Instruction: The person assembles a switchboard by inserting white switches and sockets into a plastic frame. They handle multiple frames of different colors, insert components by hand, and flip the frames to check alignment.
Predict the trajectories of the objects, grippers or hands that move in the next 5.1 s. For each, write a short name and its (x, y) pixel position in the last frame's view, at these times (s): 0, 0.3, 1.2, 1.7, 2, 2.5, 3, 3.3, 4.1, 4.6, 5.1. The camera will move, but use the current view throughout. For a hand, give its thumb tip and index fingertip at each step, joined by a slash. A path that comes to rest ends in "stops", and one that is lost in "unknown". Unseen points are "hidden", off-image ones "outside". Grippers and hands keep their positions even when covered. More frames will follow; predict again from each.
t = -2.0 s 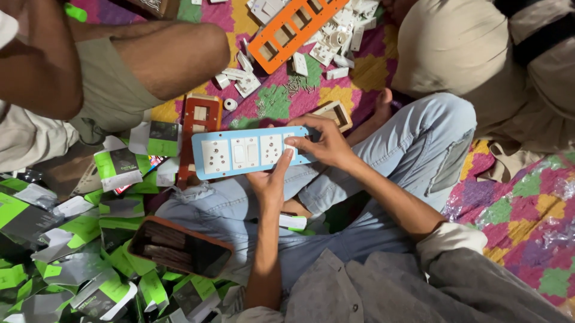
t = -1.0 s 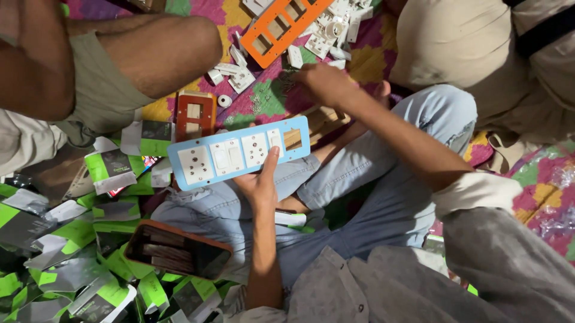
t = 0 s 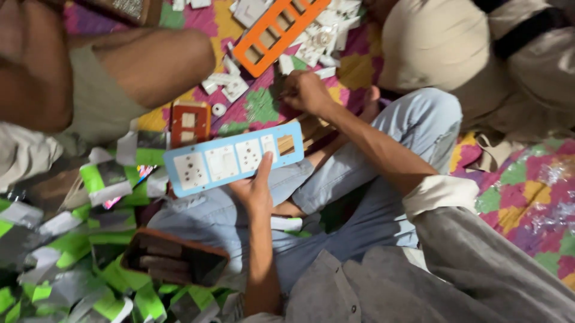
light blue switchboard plate with white switches and cream back: (234, 159) (228, 158) (230, 158) (230, 162) (233, 162) (239, 160) (244, 131) (273, 144) (224, 166) (247, 160) (259, 157)
left hand: (270, 157)/(236, 141) (263, 156)/(231, 138) (264, 154)/(227, 138) (267, 153)/(237, 138) (269, 152)/(233, 137) (275, 155)/(246, 135) (277, 159)/(256, 153) (298, 157)/(281, 133) (193, 173)/(214, 143) (219, 164)/(240, 136) (230, 155)/(257, 134)
right hand: (287, 99)/(284, 92) (281, 91)/(282, 89) (281, 79)/(280, 77) (269, 138)/(268, 133) (269, 138)/(267, 134) (273, 140)/(279, 127) (281, 102)/(289, 115) (292, 108)/(302, 118) (281, 113)/(274, 107) (273, 108)/(273, 100) (276, 113)/(278, 112)

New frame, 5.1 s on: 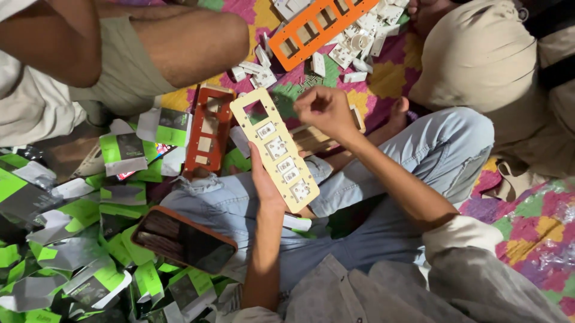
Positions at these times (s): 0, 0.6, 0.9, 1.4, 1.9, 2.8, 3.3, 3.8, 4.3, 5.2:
light blue switchboard plate with white switches and cream back: (275, 150) (282, 153) (284, 152) (285, 152) (284, 153) (285, 151) (286, 150) (289, 152) (287, 155) (274, 152)
left hand: (247, 144)/(277, 127) (256, 149)/(285, 137) (255, 147)/(287, 137) (255, 146)/(290, 136) (255, 146)/(292, 136) (266, 149)/(288, 138) (267, 149)/(287, 138) (266, 149)/(299, 144) (261, 150)/(298, 145) (243, 149)/(277, 132)
right hand: (299, 109)/(300, 107) (295, 131)/(291, 123) (294, 131)/(291, 124) (295, 130)/(292, 124) (297, 131)/(294, 123) (296, 133)/(297, 122) (295, 133)/(300, 123) (293, 132)/(300, 130) (287, 142)/(302, 133) (288, 148)/(284, 128)

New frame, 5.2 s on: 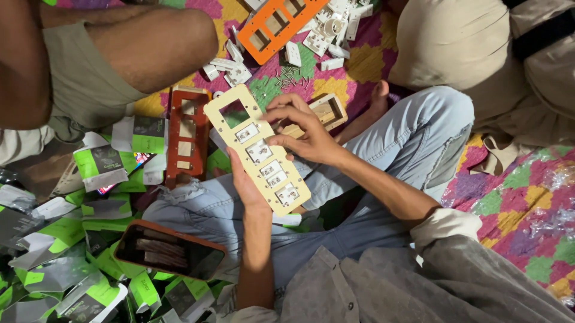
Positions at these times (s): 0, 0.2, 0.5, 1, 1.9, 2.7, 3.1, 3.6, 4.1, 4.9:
light blue switchboard plate with white switches and cream back: (258, 151) (257, 152) (258, 151) (259, 151) (259, 151) (263, 139) (258, 155) (265, 157) stops
left hand: (226, 150)/(260, 129) (225, 150)/(260, 129) (225, 150)/(261, 130) (227, 149)/(263, 130) (227, 148)/(262, 129) (250, 145)/(234, 132) (255, 144)/(239, 134) (256, 142)/(249, 135) (259, 140)/(252, 134) (264, 141)/(257, 136)
right hand: (271, 145)/(264, 125) (269, 144)/(269, 130) (271, 141)/(270, 130) (270, 143)/(263, 125) (271, 142)/(263, 123) (274, 149)/(268, 119) (276, 150)/(266, 131) (294, 88)/(287, 82) (293, 84)/(289, 77) (293, 130)/(287, 130)

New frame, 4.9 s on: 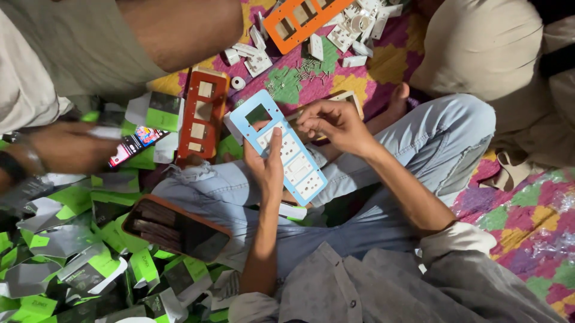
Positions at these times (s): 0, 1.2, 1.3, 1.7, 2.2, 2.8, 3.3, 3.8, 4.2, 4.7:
light blue switchboard plate with white switches and cream back: (279, 147) (278, 147) (275, 147) (285, 127) (276, 133) (270, 133) (283, 127) (284, 130) (289, 132) (289, 135)
left hand: (276, 131)/(269, 125) (267, 134)/(261, 123) (256, 134)/(244, 123) (319, 145)/(286, 110) (286, 134)/(263, 109) (252, 135)/(258, 110) (266, 128)/(271, 101) (268, 132)/(271, 105) (284, 136)/(276, 108) (278, 137)/(276, 109)
right hand: (307, 123)/(301, 122) (290, 130)/(289, 127) (289, 137)/(288, 138) (300, 119)/(298, 121) (296, 117)/(286, 117) (302, 96)/(290, 88) (303, 89)/(292, 74) (312, 72)/(321, 74) (300, 111)/(294, 99) (291, 113)/(286, 105)

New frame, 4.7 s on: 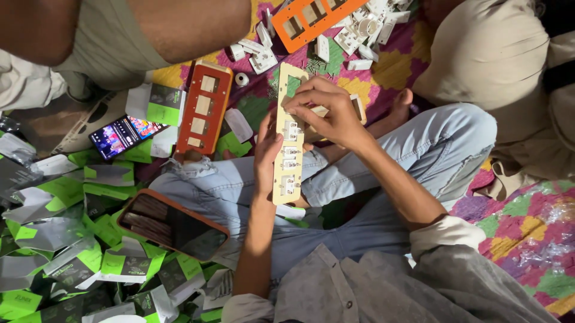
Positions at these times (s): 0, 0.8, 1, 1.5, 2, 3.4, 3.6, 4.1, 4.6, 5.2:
left hand: (279, 136)/(278, 107) (288, 138)/(282, 108) (290, 138)/(283, 108) (291, 137)/(276, 108) (291, 137)/(275, 108) (295, 140)/(289, 112) stops
right hand: (294, 112)/(290, 104) (297, 111)/(297, 106) (297, 111)/(297, 104) (293, 113)/(295, 102) (291, 113)/(292, 103) (302, 99)/(304, 62) (299, 97)/(301, 64) (304, 103)/(304, 64) stops

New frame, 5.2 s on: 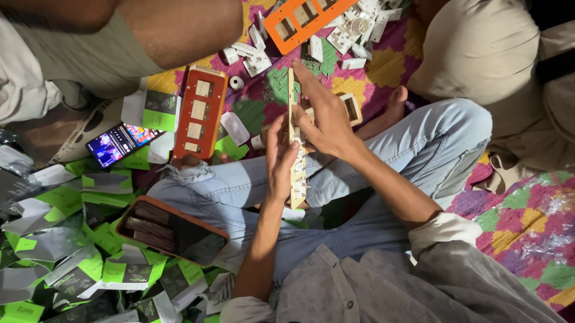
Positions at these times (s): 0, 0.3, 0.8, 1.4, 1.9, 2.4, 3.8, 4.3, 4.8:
light blue switchboard plate with white switches and cream back: (296, 137) (295, 137) (296, 139) (293, 138) (292, 129) (315, 138) (323, 142) (316, 145) (280, 160)
left hand: (295, 143)/(286, 114) (296, 144)/(286, 115) (298, 146)/(286, 117) (298, 147)/(282, 118) (297, 139)/(282, 110) (285, 138)/(257, 112) (269, 137)/(279, 137) (264, 137)/(275, 137) (284, 137)/(277, 130)
right hand: (298, 106)/(300, 64) (297, 111)/(299, 63) (297, 109)/(298, 65) (294, 113)/(290, 67) (308, 96)/(284, 96) (308, 101)/(307, 108) (348, 86)/(342, 79) (322, 156)/(313, 126) (309, 139)/(303, 144)

